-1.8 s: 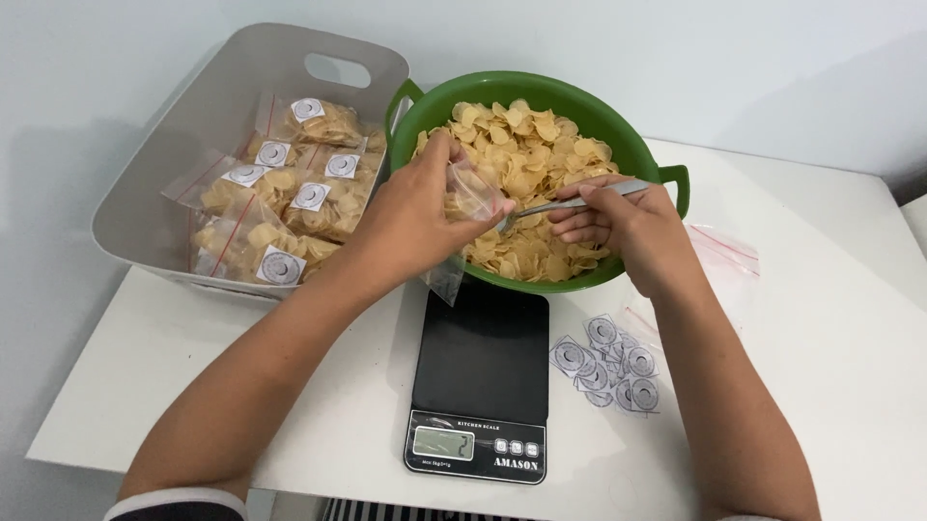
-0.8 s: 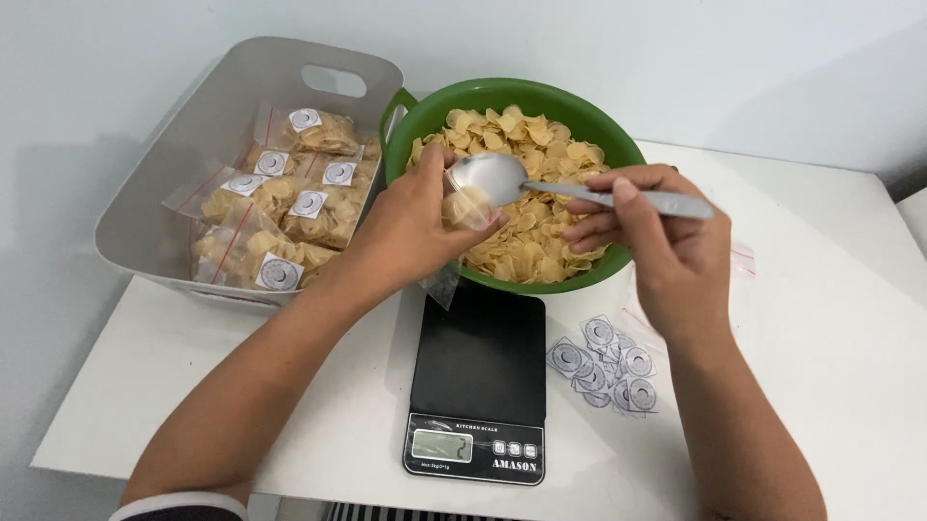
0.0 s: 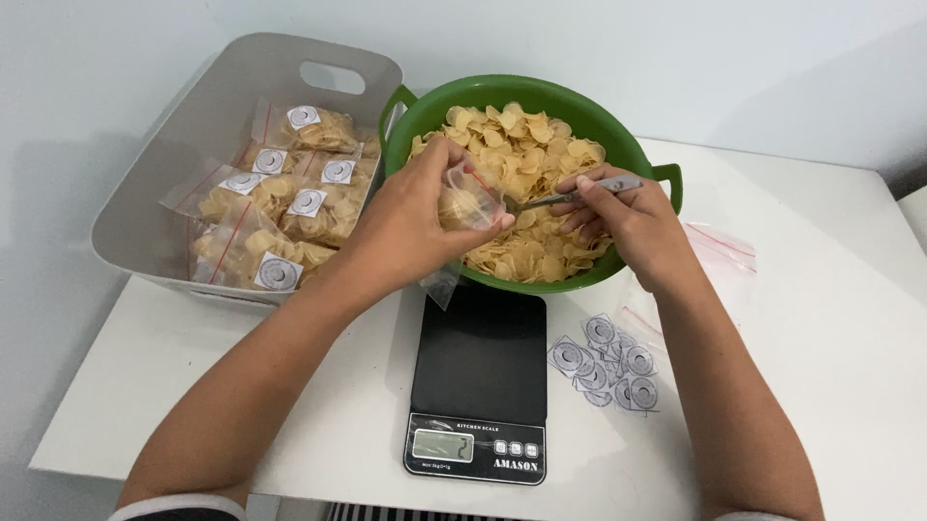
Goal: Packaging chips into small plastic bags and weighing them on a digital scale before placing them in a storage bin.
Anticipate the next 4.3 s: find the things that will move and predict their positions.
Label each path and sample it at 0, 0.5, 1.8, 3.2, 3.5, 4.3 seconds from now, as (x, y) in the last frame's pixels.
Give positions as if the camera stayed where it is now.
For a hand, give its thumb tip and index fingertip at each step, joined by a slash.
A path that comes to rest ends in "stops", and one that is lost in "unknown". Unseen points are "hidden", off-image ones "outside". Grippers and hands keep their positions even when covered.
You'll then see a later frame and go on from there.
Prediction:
metal spoon: (562, 197) (550, 206) (562, 189) (594, 163) (576, 171) (555, 205)
left hand: (509, 231)/(471, 175) (501, 228)/(466, 183) (497, 216)/(452, 176) stops
right hand: (581, 181)/(560, 189) (564, 196)/(540, 199) (582, 167)/(562, 203) (654, 160)/(614, 150) (632, 172)/(594, 161) (579, 184)/(546, 191)

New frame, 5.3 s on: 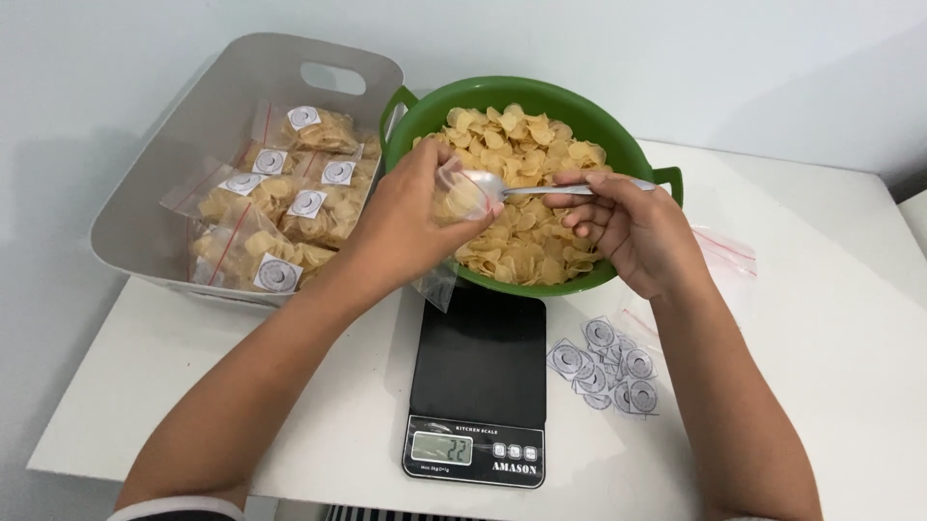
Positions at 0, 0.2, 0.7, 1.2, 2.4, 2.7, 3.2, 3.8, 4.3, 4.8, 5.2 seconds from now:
metal spoon: (553, 190) (580, 167) (599, 161) hidden (553, 236) stops
small clear zip bag of chips: (455, 221) (458, 221) (456, 224) (472, 300) (492, 392) (475, 365) (477, 359) (478, 361) (479, 359) (492, 343) (534, 279)
left hand: (495, 228)/(455, 178) (497, 220)/(455, 169) (504, 219)/(457, 174) (545, 311)/(521, 248) (492, 396)/(488, 351) (422, 398)/(428, 334) (432, 376)/(440, 331) (442, 331)/(449, 309) (456, 329)/(444, 298) (507, 323)/(531, 304) (568, 430)/(598, 392)
right hand: (594, 182)/(559, 178) (642, 161)/(601, 151) (663, 176)/(624, 161) (571, 263)/(586, 234) (551, 362)/(567, 368) (578, 343)/(581, 355) (571, 342)/(578, 359) (531, 399)/(534, 365) (551, 364)/(538, 345) (544, 345)/(559, 293) (556, 285)/(563, 274)

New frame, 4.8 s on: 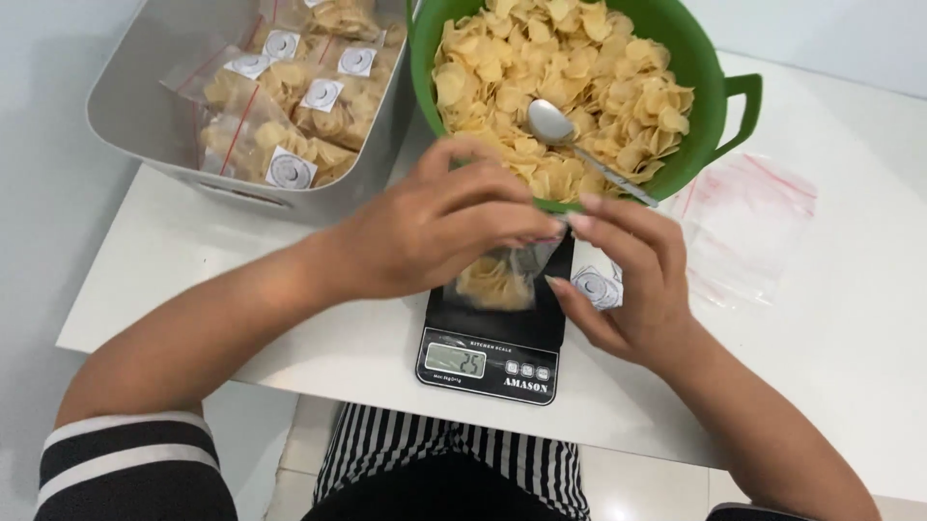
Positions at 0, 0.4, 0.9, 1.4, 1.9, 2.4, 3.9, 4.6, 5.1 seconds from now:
metal spoon: (588, 156) (588, 156) (588, 156) (588, 156) (582, 156) (577, 156) (608, 133) (638, 88) (639, 111)
small clear zip bag of chips: (501, 269) (556, 203) (521, 222) (518, 226) (516, 184) (471, 147) (469, 161) stops
left hand: (520, 250)/(549, 229) (576, 368)/(616, 330) (483, 502)/outside (386, 485)/(416, 474) (577, 269)/(560, 131) (521, 170)/(484, 139) (507, 197)/(472, 140) (508, 197)/(471, 136) (513, 193)/(469, 131)
right hand: (558, 276)/(583, 220) (580, 212)/(589, 199) (570, 211)/(586, 203) (560, 231)/(562, 216) (531, 187)/(554, 172) (596, 170)/(607, 181) (669, 72)/(634, 110) (744, 43)/(690, 70) (762, 58)/(696, 93)

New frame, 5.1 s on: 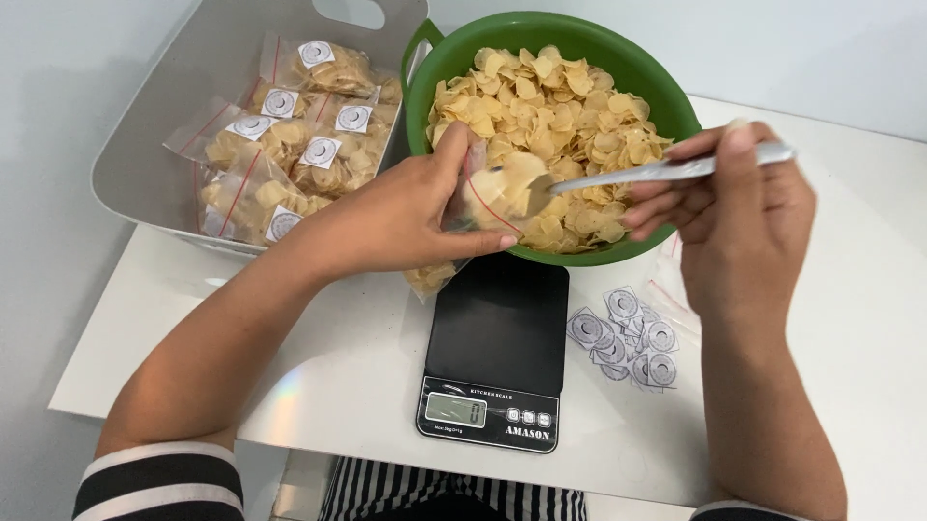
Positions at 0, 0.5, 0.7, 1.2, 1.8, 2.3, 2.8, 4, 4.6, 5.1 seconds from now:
metal spoon: (626, 175) (672, 140) (585, 161) (565, 189) stops
small clear zip bag of chips: (468, 217) (465, 215) (483, 230) (496, 271) (499, 304) (502, 319) (508, 319) (509, 319) (518, 306) (529, 252)
left hand: (510, 248)/(466, 191) (500, 245)/(488, 180) (505, 276)/(512, 212) (539, 303)/(530, 257) (472, 305)/(452, 276) (461, 312)/(422, 262) (462, 329)/(420, 286) (456, 300)/(445, 285) (510, 263)/(535, 274) (522, 342)/(555, 183)
right hand: (736, 132)/(678, 158) (811, 141)/(745, 139) (606, 180)/(608, 182) (528, 356)/(550, 274) (552, 336)/(556, 341) (571, 312)/(596, 320) (582, 318)/(606, 330) (567, 322)/(580, 335) (574, 313)/(554, 286) (566, 250)/(570, 240)

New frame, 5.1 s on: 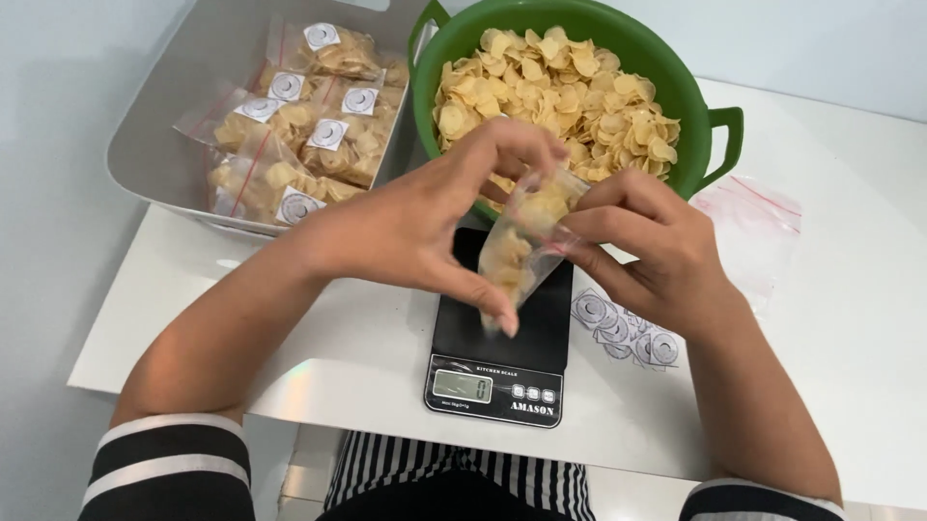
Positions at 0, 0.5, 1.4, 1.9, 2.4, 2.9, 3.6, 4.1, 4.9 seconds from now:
metal spoon: (561, 179) (561, 179) (637, 143) (597, 161) (582, 180) (581, 165) (667, 155) (658, 129) (580, 170)
small clear zip bag of chips: (521, 243) (480, 228) (479, 217) (474, 214) (473, 210) (471, 205) stops
left hand: (513, 333)/(547, 174) (525, 240)/(520, 215) (501, 280)/(506, 188) (506, 285)/(497, 178) (505, 272)/(488, 168) (509, 258)/(495, 163) (521, 242)/(482, 156) (523, 244)/(481, 164) (523, 237)/(478, 160)
right hand: (559, 241)/(564, 232) (617, 177)/(611, 166) (680, 105)/(642, 123) (638, 135)/(604, 156) (616, 166)/(578, 174) (623, 148)/(587, 154) (736, 131)/(689, 142) (739, 100)/(685, 113) (615, 147)/(581, 161)

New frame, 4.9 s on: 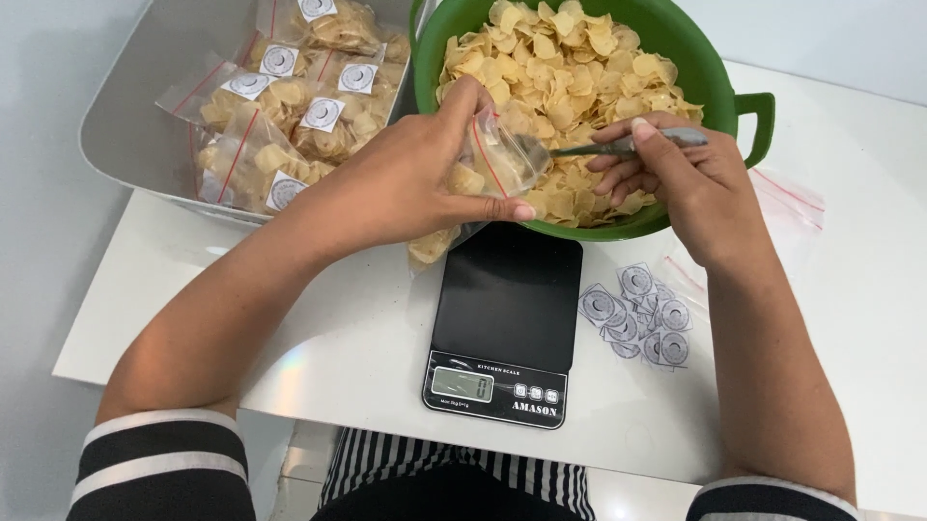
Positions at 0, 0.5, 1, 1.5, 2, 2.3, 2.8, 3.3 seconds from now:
metal spoon: (597, 149) (595, 152) (599, 144) (691, 105) (691, 118) (597, 189) (594, 261) (594, 261)
small clear zip bag of chips: (471, 185) (471, 183) (475, 179) (470, 181) (470, 182) (486, 258) (519, 313) (497, 312)
left hand: (533, 221)/(485, 136) (532, 222)/(486, 136) (531, 219)/(478, 138) (528, 216)/(479, 137) (522, 217)/(485, 138) (519, 297)/(501, 235) (541, 293)/(504, 276) (442, 342)/(471, 260)
right hand: (634, 125)/(597, 140) (639, 127)/(601, 140) (640, 129)/(602, 133) (760, 89)/(698, 90) (783, 104)/(720, 106) (613, 183)/(609, 179) (510, 362)/(554, 317) (564, 356)/(563, 342)

